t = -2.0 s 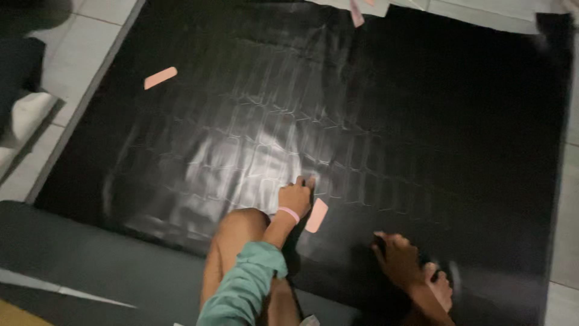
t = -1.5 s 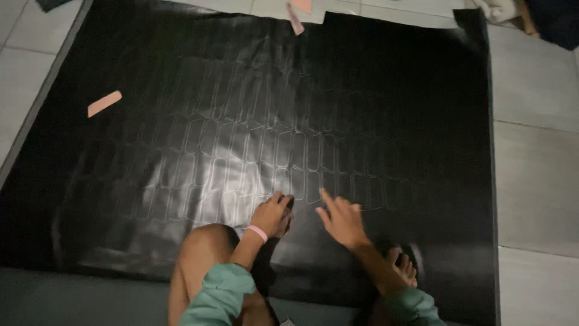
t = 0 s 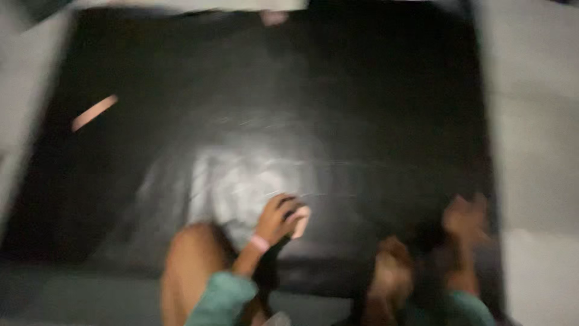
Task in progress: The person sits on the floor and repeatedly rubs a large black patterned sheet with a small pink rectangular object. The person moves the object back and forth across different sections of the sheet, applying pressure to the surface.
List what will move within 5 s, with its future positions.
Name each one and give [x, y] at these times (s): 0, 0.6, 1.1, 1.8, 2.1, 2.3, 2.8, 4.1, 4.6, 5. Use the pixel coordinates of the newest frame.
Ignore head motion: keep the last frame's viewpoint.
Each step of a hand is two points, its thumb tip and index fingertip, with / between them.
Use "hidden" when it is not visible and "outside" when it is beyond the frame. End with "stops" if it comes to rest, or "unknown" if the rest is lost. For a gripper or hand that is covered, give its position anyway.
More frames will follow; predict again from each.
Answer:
small pink template card: [301, 222] hidden hidden [296, 208] stops
left hand: [299, 215]/[298, 203] [163, 220]/[143, 210] [155, 213]/[145, 194] [175, 220]/[165, 205] [178, 220]/[170, 212] [179, 220]/[175, 220] [179, 219]/[176, 219] [211, 238]/[207, 236] [199, 238]/[200, 238] [257, 224]/[251, 217]
right hand: [454, 182]/[469, 176] [322, 156]/[326, 138] [292, 162]/[289, 137] [204, 225]/[196, 203] [212, 228]/[206, 210] [237, 201]/[229, 199] [280, 204]/[268, 192] [320, 202]/[328, 199] [320, 182]/[328, 184] [444, 46]/[460, 42]

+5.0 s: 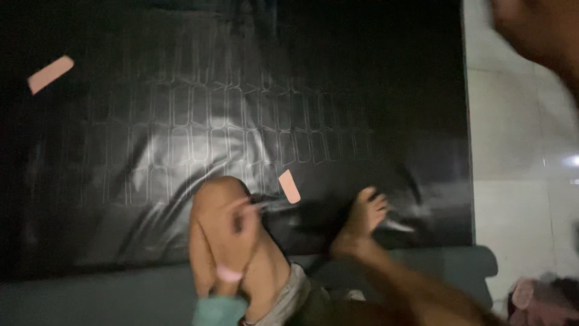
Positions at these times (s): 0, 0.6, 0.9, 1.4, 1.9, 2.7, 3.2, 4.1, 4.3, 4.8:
small pink template card: [289, 187] [325, 197] [326, 193] [324, 190] [321, 188] [316, 191] [318, 191] [325, 187] [327, 186] [335, 186]
left hand: [252, 211]/[245, 205] [304, 194]/[301, 186] [311, 202]/[319, 187] [300, 198]/[308, 180] [303, 199]/[312, 184] [317, 215]/[329, 203] [319, 208]/[324, 195] [318, 199]/[322, 188] [318, 198]/[321, 192] [325, 191]/[327, 187]
right hand: [451, 24]/[461, 21] [329, 212]/[327, 191] [326, 209]/[329, 186] [321, 210]/[325, 186] [319, 209]/[322, 186] [328, 197]/[320, 191] [326, 183]/[327, 180] [338, 218]/[328, 212] [337, 214]/[329, 208] [360, 200]/[356, 196]

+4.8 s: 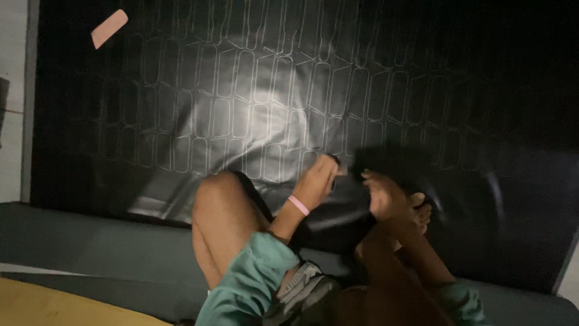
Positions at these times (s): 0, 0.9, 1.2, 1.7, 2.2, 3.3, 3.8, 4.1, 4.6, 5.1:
small pink template card: [339, 170] [347, 172] [348, 171] [346, 171] [348, 171] [348, 171] [363, 177] [350, 181] [354, 179] [354, 177]
left hand: [332, 173]/[334, 169] [325, 178]/[340, 165] [340, 181]/[342, 166] [344, 184]/[354, 172] [362, 241]/[361, 194] [342, 179]/[347, 170] [363, 207]/[358, 200] [335, 180]/[331, 173] [335, 187]/[346, 175] [341, 186]/[347, 174]
right hand: [373, 184]/[368, 179] [350, 193]/[356, 164] [351, 192]/[357, 163] [369, 171]/[361, 160] [358, 181]/[347, 174] [369, 200]/[358, 194] [381, 190]/[384, 178] [354, 197]/[364, 168] stops

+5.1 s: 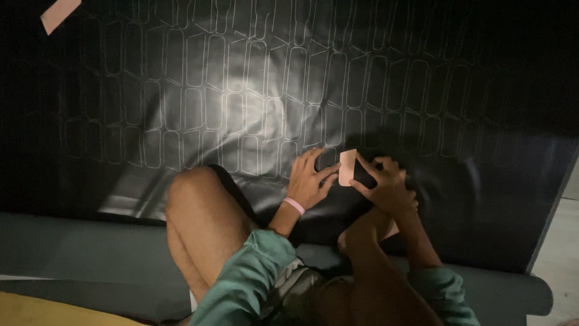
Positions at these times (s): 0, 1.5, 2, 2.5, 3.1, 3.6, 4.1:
small pink template card: [347, 168] [352, 165] [349, 169] [357, 170] [383, 174] [364, 170] [362, 169]
left hand: [334, 177]/[340, 165] [366, 184]/[361, 169] [342, 179]/[348, 170] [353, 174]/[355, 172] [357, 185]/[364, 168] [340, 176]/[355, 160] [341, 174]/[356, 156]
right hand: [352, 184]/[357, 157] [387, 164]/[372, 153] [370, 209]/[359, 197] [390, 195]/[380, 180] [384, 195]/[394, 171] [369, 193]/[373, 168] [365, 191]/[370, 169]

